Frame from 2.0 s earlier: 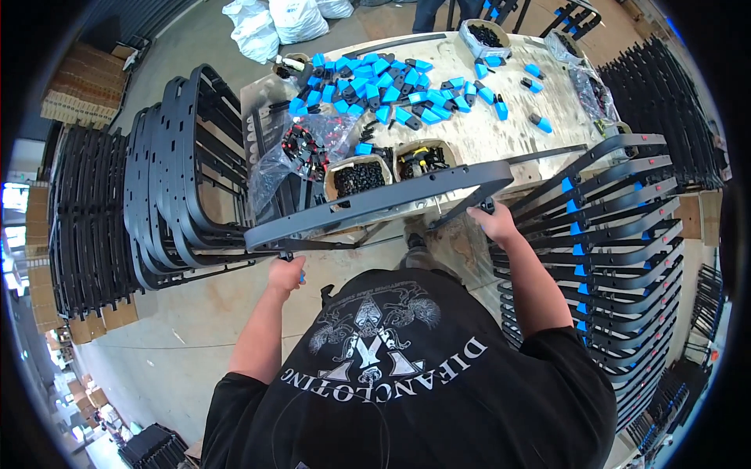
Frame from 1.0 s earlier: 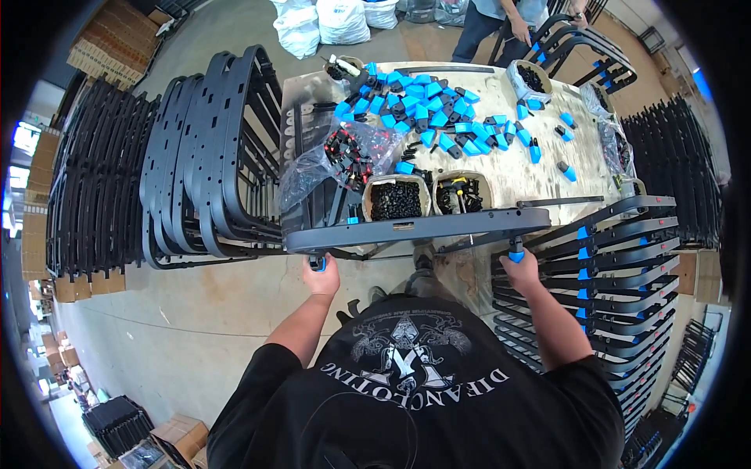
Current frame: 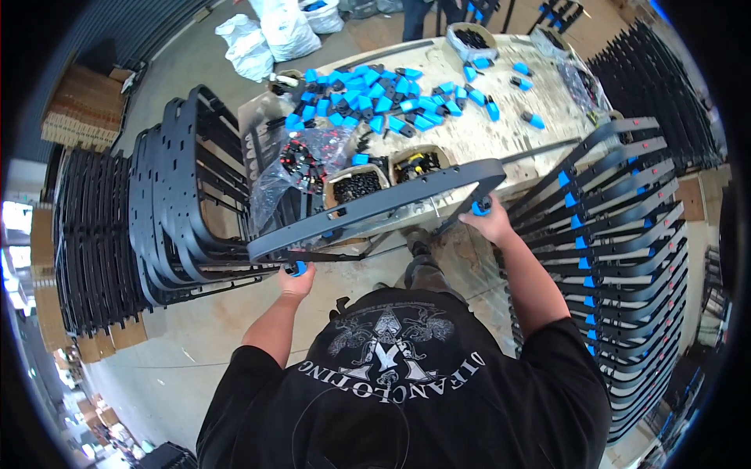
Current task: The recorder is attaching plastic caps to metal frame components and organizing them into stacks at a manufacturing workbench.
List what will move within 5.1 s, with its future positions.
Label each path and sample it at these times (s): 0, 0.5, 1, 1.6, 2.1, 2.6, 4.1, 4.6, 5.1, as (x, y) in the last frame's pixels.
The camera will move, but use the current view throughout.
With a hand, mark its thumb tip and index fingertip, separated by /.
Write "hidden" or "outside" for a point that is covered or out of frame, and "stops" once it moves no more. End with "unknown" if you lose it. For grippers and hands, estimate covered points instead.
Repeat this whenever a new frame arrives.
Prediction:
black U-shaped metal frame: (378, 204) (369, 203) (351, 221) (351, 221) (348, 213) (354, 210) (360, 203) (376, 261) (413, 316)
blue and black plastic cap: (297, 269) (298, 269) (295, 273) (295, 273) hidden hidden (301, 273) (298, 276) (314, 298)
blue and black plastic cap: (481, 208) hidden hidden hidden hidden hidden hidden hidden (510, 359)
red rocker switch: hidden hidden hidden (304, 157) (326, 217) (337, 210) (338, 213) (355, 272) (388, 328)
left hand: (312, 266)/(303, 253) (305, 282)/(283, 269) (288, 182)/(292, 173) (303, 163)/(296, 156) (324, 231)/(325, 211) (332, 226)/(333, 207) (305, 243)/(279, 204) (295, 275)/(280, 269) (337, 327)/(325, 329)
right hand: (466, 215)/(480, 193) (328, 87)/(335, 75) (336, 141)/(339, 135) (341, 145)/(344, 138) (345, 137)/(349, 129) (347, 136)/(352, 126) (364, 134)/(371, 126) (352, 222)/(364, 218) (519, 339)/(524, 319)

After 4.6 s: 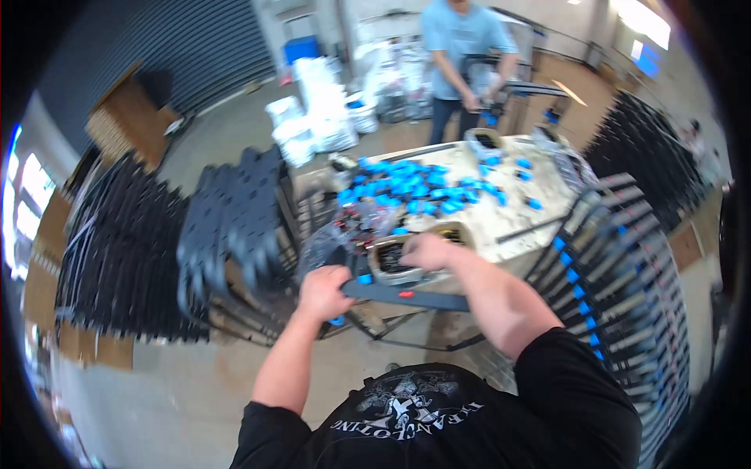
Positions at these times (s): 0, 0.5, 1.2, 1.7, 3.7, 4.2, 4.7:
black U-shaped metal frame: (418, 298) (449, 350) (547, 416) outside hidden hidden (662, 442)
blue and black plastic cap: (337, 320) (360, 341) hidden hidden hidden hidden outside
blue and black plastic cap: hidden (527, 386) (546, 439) outside hidden hidden (668, 419)
red rocker switch: (406, 294) (422, 340) (545, 416) outside hidden hidden (651, 456)
left hand: (355, 293)/(345, 285) (389, 333)/(382, 329) (506, 415)/(519, 400) outside unknown
right hand: (403, 264)/(409, 265) (538, 341)/(539, 334) (590, 429)/(579, 427) outside unknown

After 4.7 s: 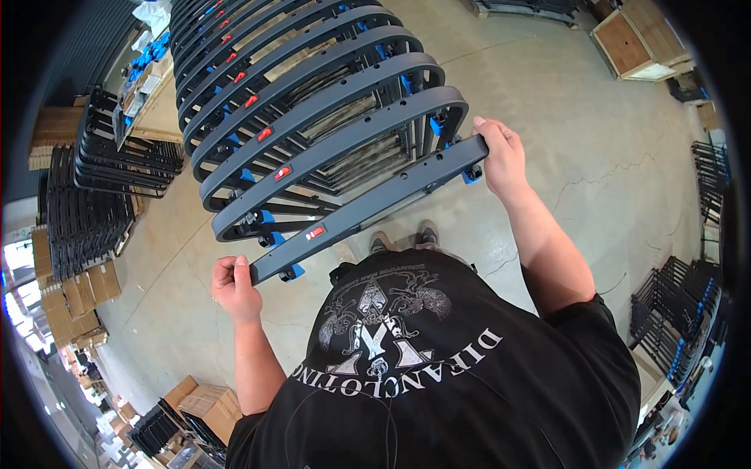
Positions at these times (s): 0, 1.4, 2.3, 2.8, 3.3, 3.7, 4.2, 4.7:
black U-shaped metal frame: (366, 208) (310, 210) (310, 210) hidden hidden hidden hidden hidden
blue and black plastic cap: (292, 272) (256, 287) hidden hidden hidden hidden hidden hidden
red rocker switch: (315, 232) (310, 206) hidden hidden hidden hidden hidden hidden
left hand: (240, 258)/(242, 265) (196, 279)/(196, 281) (292, 355)/(295, 355) (191, 312)/(197, 314) (184, 299)/(186, 300) (126, 220)/(129, 220) (92, 206)/(94, 207) (74, 146)/(75, 150)
right hand: (478, 120)/(471, 132) (547, 111)/(532, 106) (160, 251)/(163, 239) (178, 232)/(182, 224) (214, 149)/(214, 154) (198, 160)/(202, 163) (171, 138)/(173, 139) (171, 163)/(176, 162)

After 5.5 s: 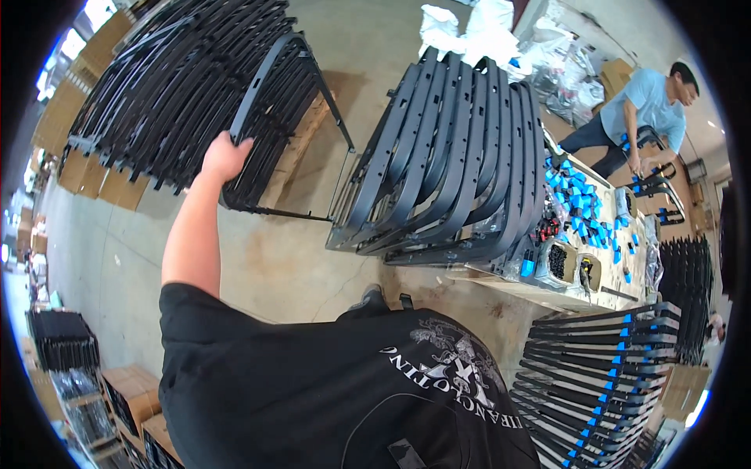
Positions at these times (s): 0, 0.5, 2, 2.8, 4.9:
black U-shaped metal frame: (253, 94) (185, 251) (406, 369) (541, 332) (576, 282)
left hand: (251, 142)/(232, 145) (230, 333)/(221, 343) (297, 436)/(303, 431) (523, 337)/(519, 341) (590, 265)/(573, 260)
right hand: (493, 393)/(492, 390) (534, 333)/(535, 335) (515, 405)/(519, 395) (612, 369)/(618, 362) (576, 281)/(574, 280)

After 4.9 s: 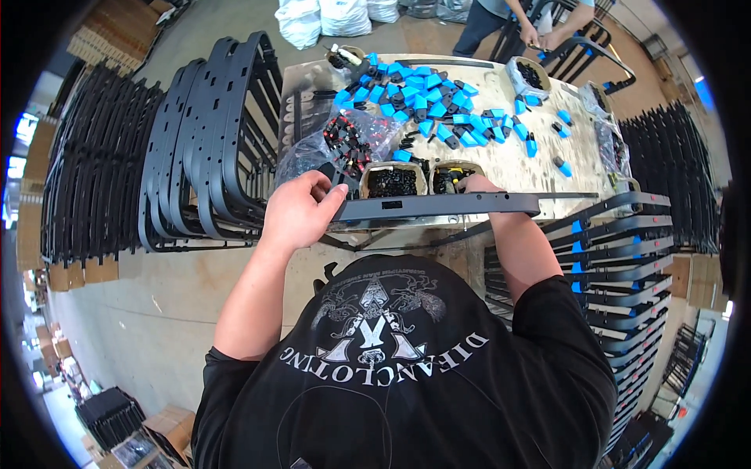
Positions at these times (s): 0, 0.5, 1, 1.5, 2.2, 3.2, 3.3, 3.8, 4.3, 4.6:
handful of small black fasteners: hidden hidden hidden (469, 203) (473, 210) (501, 280) (499, 285) (478, 258) (502, 265) (526, 221)
small black screw: hidden hidden hidden hidden hidden hidden hidden hidden (449, 259) (412, 167)
left hand: (343, 191)/(326, 193) (337, 189)/(320, 190) (333, 188)/(319, 188) (332, 186)/(318, 186) (328, 189)/(317, 189) (397, 195)/(392, 193) (392, 193)/(388, 193) (443, 220)/(441, 206) (442, 265)/(446, 254) (412, 175)/(403, 175)
right hand: (465, 196)/(464, 194) (453, 188)/(453, 185) (462, 191)/(461, 188) (470, 180)/(465, 182) (479, 191)/(472, 199) (503, 274)/(501, 276) (499, 277)/(498, 279) (478, 234)/(471, 246) (499, 243)/(505, 262) (537, 197)/(537, 218)

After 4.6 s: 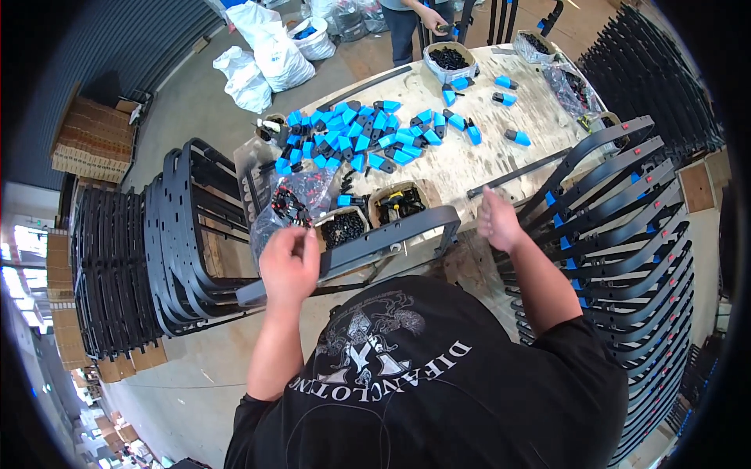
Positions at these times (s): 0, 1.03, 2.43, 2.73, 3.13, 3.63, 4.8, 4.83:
black U-shaped metal frame: (352, 251) (357, 253) hidden hidden (366, 120) (366, 120) (365, 242) (363, 244)
handful of small black fasteners: (482, 219) (508, 306) hidden hidden (442, 365) (478, 347) hidden hidden
small black screw: (307, 229) hidden hidden (402, 284) (434, 364) (367, 358) (268, 263) (267, 264)
left hand: (309, 236)/(302, 238) (298, 256)/(294, 255) (402, 289)/(397, 282) (403, 281)/(399, 278) (439, 366)/(440, 362) (383, 358)/(379, 350) (286, 253)/(275, 250) (285, 254)/(275, 251)
right hand: (487, 189)/(494, 211) (509, 297)/(506, 287) (404, 367)/(405, 377) (407, 365)/(407, 373) (444, 353)/(435, 364) (479, 333)/(473, 334) (481, 156)/(487, 156) (479, 149)/(489, 150)

